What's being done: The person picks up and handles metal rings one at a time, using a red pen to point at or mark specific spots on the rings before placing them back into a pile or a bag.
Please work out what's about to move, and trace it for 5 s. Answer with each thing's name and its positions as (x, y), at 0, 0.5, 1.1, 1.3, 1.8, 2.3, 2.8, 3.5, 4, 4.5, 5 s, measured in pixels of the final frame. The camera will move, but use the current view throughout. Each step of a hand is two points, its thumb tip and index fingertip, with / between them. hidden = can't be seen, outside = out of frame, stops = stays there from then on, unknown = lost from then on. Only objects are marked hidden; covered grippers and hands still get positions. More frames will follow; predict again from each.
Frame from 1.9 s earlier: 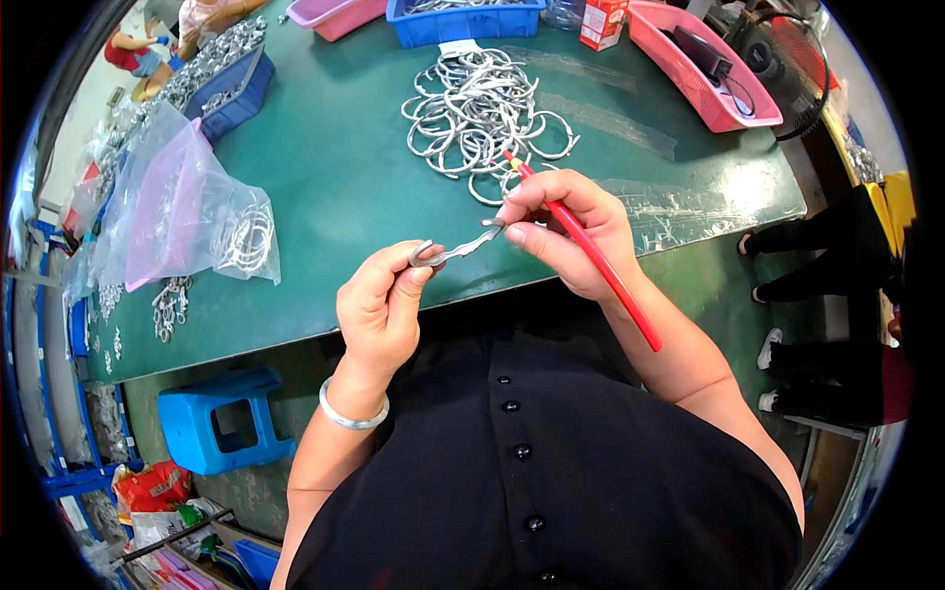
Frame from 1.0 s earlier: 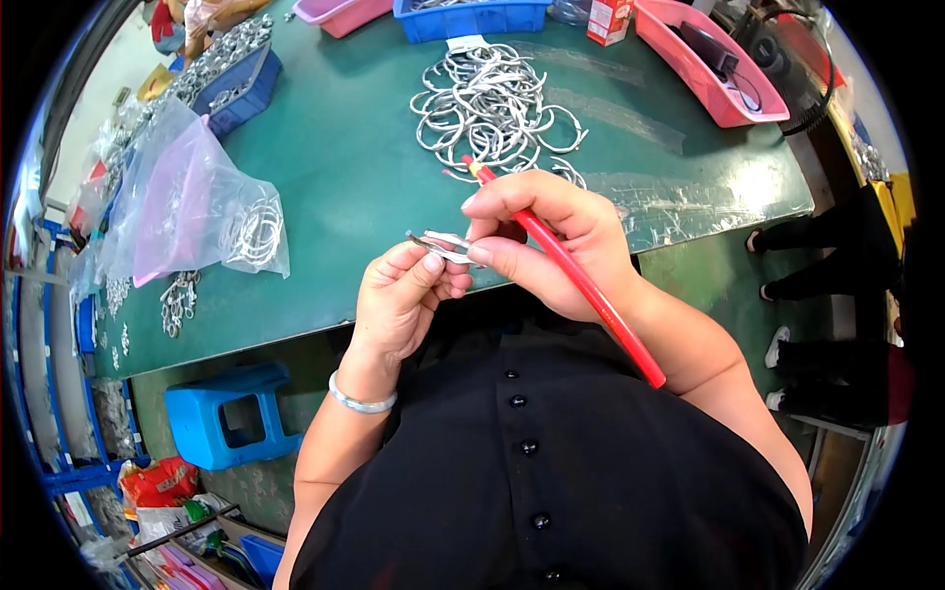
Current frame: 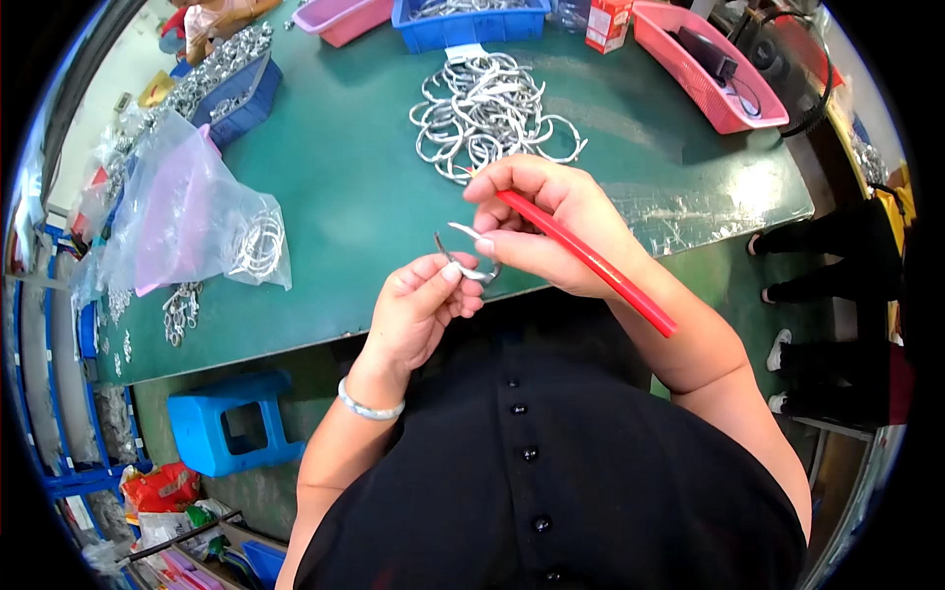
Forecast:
red marking pencil: (577, 249) outside (471, 155) (488, 122) (553, 67) (486, 277) (577, 238) (530, 307) (573, 288) (577, 276) (576, 260)
open silver metal ring: (468, 255) outside hidden hidden hidden hidden hidden hidden hidden hidden hidden
open silver metal ring: hidden hidden hidden hidden (521, 102) (443, 233) (453, 235) (430, 264) (465, 259) (491, 257) (483, 251)
left hand: (450, 263)/(467, 263) (420, 256)/(437, 242) (419, 263)/(437, 246) (420, 264)/(438, 246) (421, 263)/(440, 247) (419, 239)/(445, 229) (409, 254)/(426, 245) (410, 260)/(423, 239) (420, 282)/(423, 260) (455, 295)/(464, 270) (468, 279)/(477, 250)
right hand: (489, 239)/(478, 203) outside (469, 116)/(459, 103) (475, 93)/(469, 75) (507, 80)/(510, 62) (474, 248)/(451, 227) (505, 205)/(514, 179) (469, 284)/(482, 262) (511, 248)/(522, 230) (510, 243)/(521, 218) (504, 240)/(511, 223)

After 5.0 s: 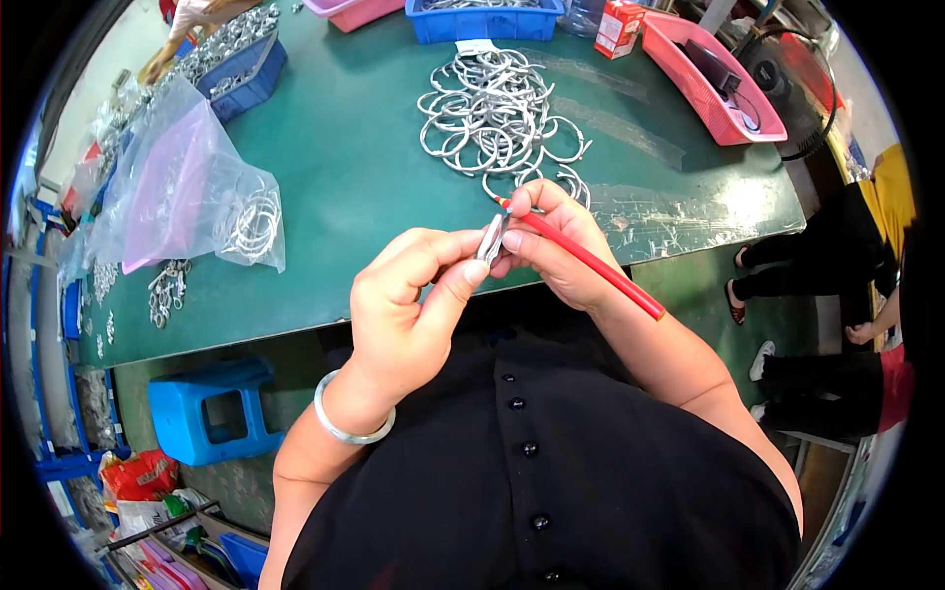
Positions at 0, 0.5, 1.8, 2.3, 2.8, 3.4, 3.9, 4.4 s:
red marking pencil: (580, 255) (592, 227) (587, 193) (574, 202) (582, 201) (583, 238) (573, 253) (628, 211)
open silver metal ring: (492, 239) (465, 236) (455, 245) (457, 258) (461, 261) (447, 231) (456, 242) (301, 205)
left hand: (478, 265)/(489, 236) (418, 213)/(438, 213) (422, 240)/(441, 257) unknown
right hand: (511, 231)/(518, 214) (510, 229)/(515, 215) (530, 210)/(517, 235) (494, 236)/(503, 254) (502, 228)/(506, 249) (512, 224)/(496, 199) (505, 245)/(491, 205) (571, 170)/(563, 141)

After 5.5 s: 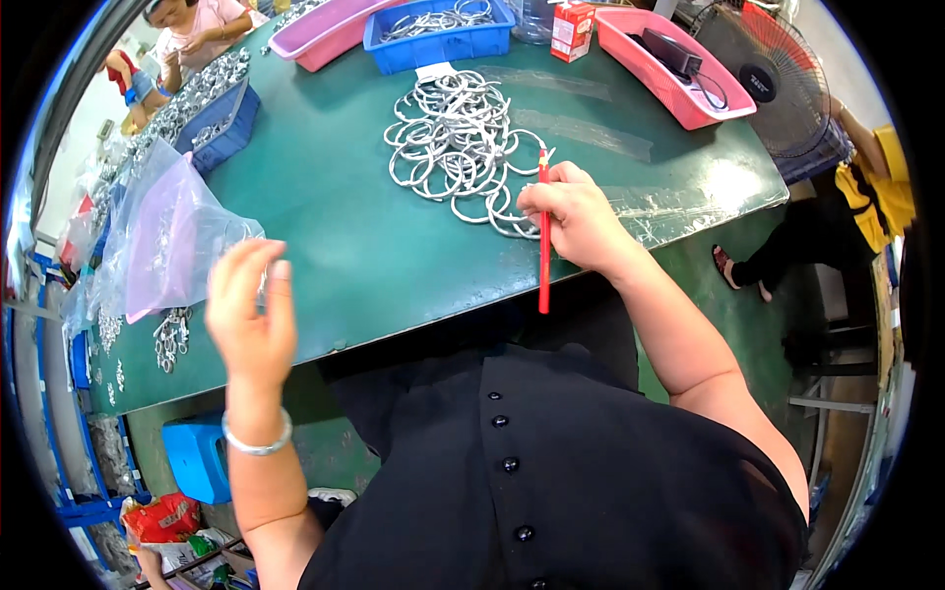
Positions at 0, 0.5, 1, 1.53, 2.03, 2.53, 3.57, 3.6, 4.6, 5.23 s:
red marking pencil: (545, 230) (526, 227) (506, 214) (568, 229) (584, 244) (581, 254) (715, 374) (710, 387) (650, 420) (528, 472)
open silver metal ring: (515, 211) (492, 225) (477, 204) (483, 224) stops
open silver metal ring: (533, 218) (538, 274) hidden hidden hidden hidden (544, 329) (544, 329) (525, 343) (463, 419)
left hand: (278, 264)/(276, 246) (459, 255)/(453, 236) (514, 301)/(511, 285) (386, 279)/(379, 264) (353, 289)/(341, 268) (358, 304)/(345, 272) (512, 379)/(511, 369) (514, 373)/(513, 364) (524, 363)/(519, 350) (456, 457)/(446, 436)
right hand: (540, 218)/(533, 207) (504, 209)/(504, 198) (483, 194)/(484, 181) (548, 204)/(547, 195) (567, 217)/(565, 205) (565, 243)/(565, 227) (713, 348)/(719, 344) (708, 365)/(714, 361) (642, 414)/(647, 407) (536, 471)/(535, 465)

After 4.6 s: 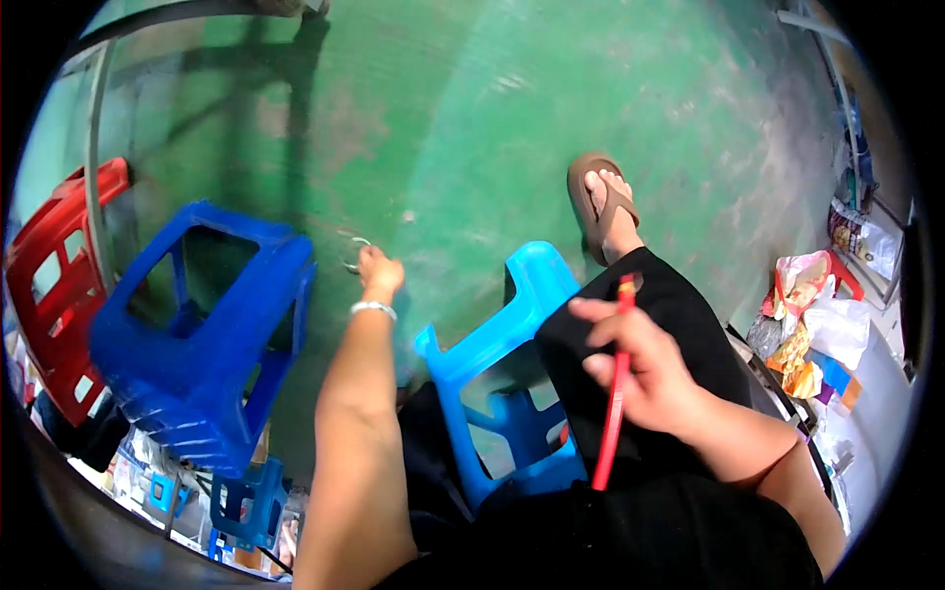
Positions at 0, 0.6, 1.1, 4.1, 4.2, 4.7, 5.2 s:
red marking pencil: (616, 383) (498, 454) (378, 422) outside outside (176, 575) outside
open silver metal ring: (359, 255) (366, 545) outside outside outside (181, 559) outside
left hand: (391, 262)/(372, 249) (411, 529)/(388, 508) outside unknown
right hand: (592, 367)/(596, 345) (504, 455)/(501, 435) (375, 424)/(371, 398) outside outside (169, 574)/(169, 570) unknown

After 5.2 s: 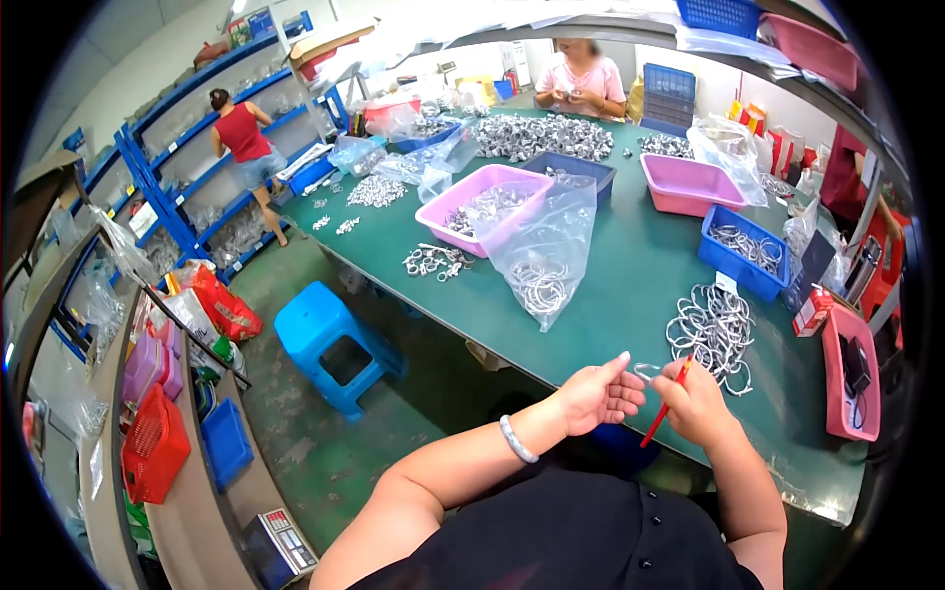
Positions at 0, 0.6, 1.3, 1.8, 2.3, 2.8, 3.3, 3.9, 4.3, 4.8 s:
red marking pencil: (667, 401) (717, 398) (730, 398) (710, 411) (712, 406) (718, 409) stops
open silver metal ring: (651, 375) (670, 343) (689, 349) (678, 359) (678, 357) (687, 352) (701, 370) (689, 354) stops
left hand: (623, 353)/(637, 385) (653, 343)/(659, 346) (670, 340)/(675, 347) (666, 354)/(676, 353) (665, 356)/(678, 357) (667, 355)/(680, 360) (687, 377)/(692, 371) (672, 347)/(677, 358) (670, 344)/(675, 357) (665, 342)/(672, 357)
right hand: (667, 394)/(662, 381) (713, 375)/(720, 360) (713, 366)/(706, 371) (700, 384)/(707, 371) (697, 382)/(706, 367) (708, 373)/(714, 366) (710, 375)/(706, 377) (708, 373)/(702, 381) stops

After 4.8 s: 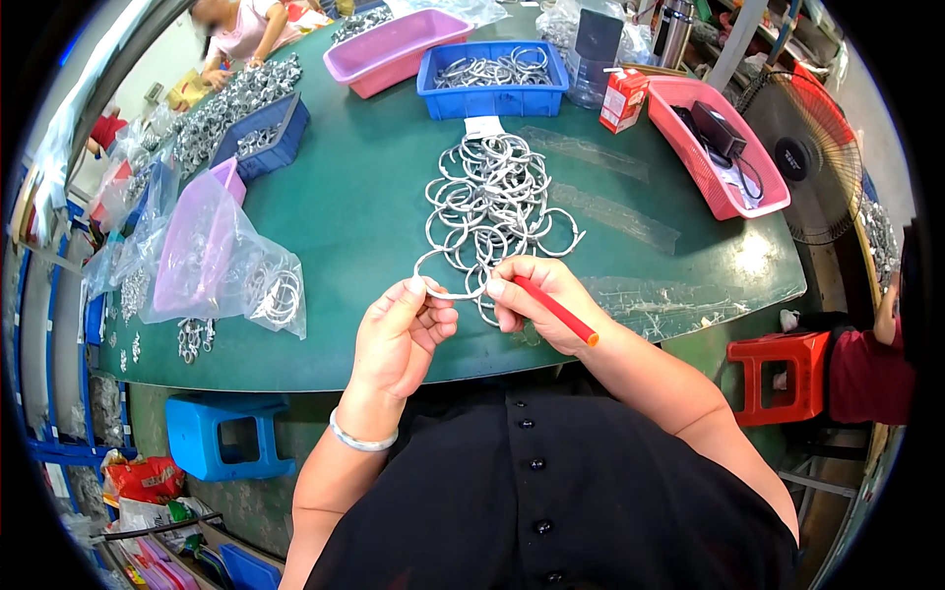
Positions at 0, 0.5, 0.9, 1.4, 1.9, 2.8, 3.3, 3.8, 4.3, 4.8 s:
red marking pencil: (549, 305) (549, 302) (547, 304) (585, 266) (570, 262) (569, 260) (573, 258) (585, 250) (594, 247) (617, 255)
open silver metal ring: (450, 279) (451, 283) (452, 286) (450, 292) (454, 298) (457, 300) (461, 299) (329, 262) (178, 244) hidden
left hand: (412, 279)/(434, 289) (410, 279)/(432, 289) (407, 275)/(429, 286) (409, 285)/(426, 299) (418, 291)/(433, 307) (421, 296)/(437, 312) unknown
right hand: (493, 281)/(493, 298) (491, 284)/(493, 300) (490, 285)/(492, 302) (514, 284)/(504, 293) (488, 283)/(503, 304) (489, 289)/(492, 303) (497, 278)/(510, 305) (543, 248)/(531, 279) (551, 241)/(542, 265) (560, 240)/(548, 239)

